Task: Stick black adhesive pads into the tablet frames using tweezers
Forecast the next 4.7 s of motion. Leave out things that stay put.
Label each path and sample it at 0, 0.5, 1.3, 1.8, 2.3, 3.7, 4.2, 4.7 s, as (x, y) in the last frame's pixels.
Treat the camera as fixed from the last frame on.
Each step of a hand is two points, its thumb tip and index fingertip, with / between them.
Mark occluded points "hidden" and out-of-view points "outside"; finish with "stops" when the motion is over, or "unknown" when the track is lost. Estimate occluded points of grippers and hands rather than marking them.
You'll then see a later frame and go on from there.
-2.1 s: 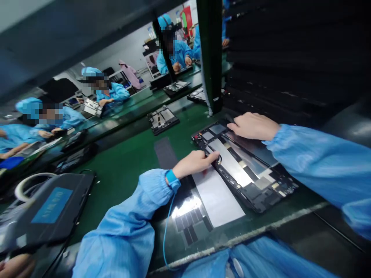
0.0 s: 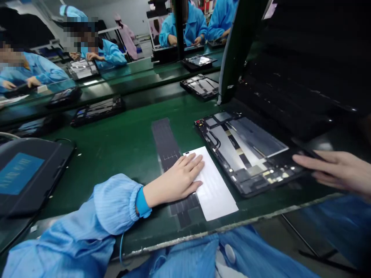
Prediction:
black tweezers: (192, 117) (200, 133) (236, 132) (231, 141) hidden (192, 131) (213, 123) (214, 122)
black tablet frame: (196, 115) (237, 152) stops
small black adhesive pad: hidden hidden hidden hidden hidden (175, 164) (199, 155) (216, 148)
left hand: (202, 183)/(206, 164) (205, 184)/(208, 165) (206, 160)/(206, 155) (205, 162)/(207, 158) (204, 160)/(212, 159) (170, 173)/(167, 167) (210, 164)/(208, 156) (208, 163)/(210, 163)

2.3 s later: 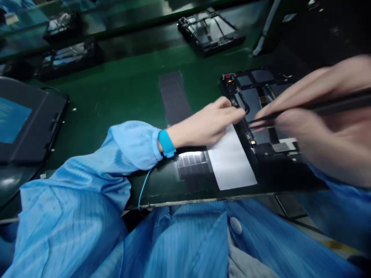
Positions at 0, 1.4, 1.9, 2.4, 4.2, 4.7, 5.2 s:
black tweezers: hidden (229, 72) (247, 77) (249, 75) (322, 26) (227, 34) (182, 29)
black tablet frame: (264, 114) (264, 114) (264, 114) (264, 114) (268, 85) (148, 63) (87, 52)
black tablet frame: (210, 31) (210, 31) (210, 31) (210, 31) (210, 31) (210, 31) (152, 40)
small black adhesive pad: hidden (193, 125) (222, 118) (242, 113) hidden hidden hidden
left hand: (224, 127)/(233, 127) (180, 138)/(175, 132) (229, 132)/(231, 122) (228, 131)/(233, 131) (231, 38)/(223, 48) unknown

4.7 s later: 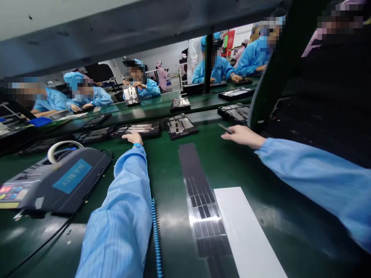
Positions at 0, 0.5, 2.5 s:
black tweezers: (225, 129) (196, 121) hidden
black tablet frame: (177, 142) (139, 131) hidden
black tablet frame: (180, 126) (178, 127) (296, 206)
right hand: (222, 137)/(229, 139) (190, 123)/(193, 125) unknown

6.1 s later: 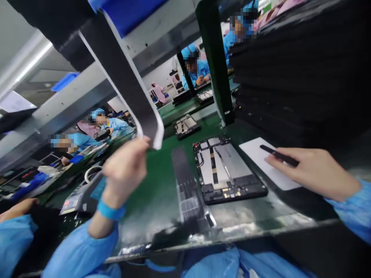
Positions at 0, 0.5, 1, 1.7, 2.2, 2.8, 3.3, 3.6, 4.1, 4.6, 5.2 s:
black tweezers: hidden (191, 120) hidden hidden (212, 169) (200, 189) (194, 185) (205, 142) (206, 147) (208, 168) (213, 200)
black tablet frame: (185, 126) (185, 126) (184, 124) (220, 161) (214, 162) stops
white-edged strip of black adhesive pads: (125, 85) (172, 182) (171, 173) (171, 173) (174, 176) (174, 175) (176, 175) (176, 174) (176, 174) (176, 174) (178, 172)
left hand: (140, 149)/(143, 142) (179, 152)/(174, 157) (171, 131)/(169, 137) (207, 183)/(201, 191) (190, 199)/(187, 193) (194, 202)/(189, 192) (195, 203)/(187, 191) (194, 171)/(191, 169) (195, 176)/(194, 170) (196, 180)/(203, 177) (200, 211)/(193, 204)

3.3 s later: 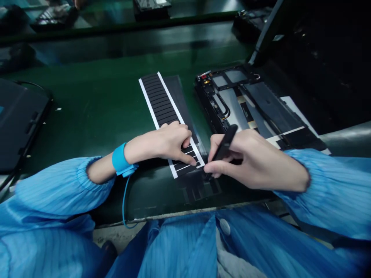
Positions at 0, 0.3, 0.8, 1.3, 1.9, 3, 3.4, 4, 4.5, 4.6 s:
black tweezers: (221, 149) (286, 66) (272, 81) (260, 126) (247, 174) (243, 171) (238, 129) (232, 77) stops
left hand: (197, 166)/(182, 148) (210, 123)/(208, 118) (205, 131)/(214, 122) (211, 137)/(222, 135) (203, 176)/(192, 166) (204, 177)/(193, 166) (214, 147)/(203, 146) (210, 136)/(215, 128) (206, 136)/(214, 138) (207, 136)/(215, 138)
right hand: (205, 168)/(216, 165) (245, 78)/(262, 87) (231, 98)/(246, 104) unknown

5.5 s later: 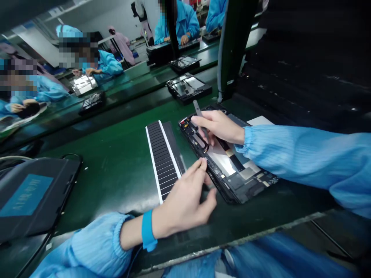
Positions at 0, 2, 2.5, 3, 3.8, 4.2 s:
black tweezers: (201, 120) hidden hidden (230, 157) (193, 190) (213, 128)
black tablet frame: (188, 87) (193, 100) (237, 152) (211, 153) stops
white-edged strip of black adhesive pads: (165, 164) (165, 164) (165, 164) (163, 165) (158, 167) (160, 167)
left hand: (212, 186)/(209, 184) (168, 105)/(162, 119) (239, 202)/(217, 192) (182, 191)/(178, 179) (185, 196)/(179, 177) (190, 182)/(181, 174)
right hand: (195, 116)/(203, 125) (216, 85)/(233, 85) (276, 153)/(275, 149) (192, 186)/(198, 187) (180, 205)/(185, 202) (192, 144)/(208, 145)

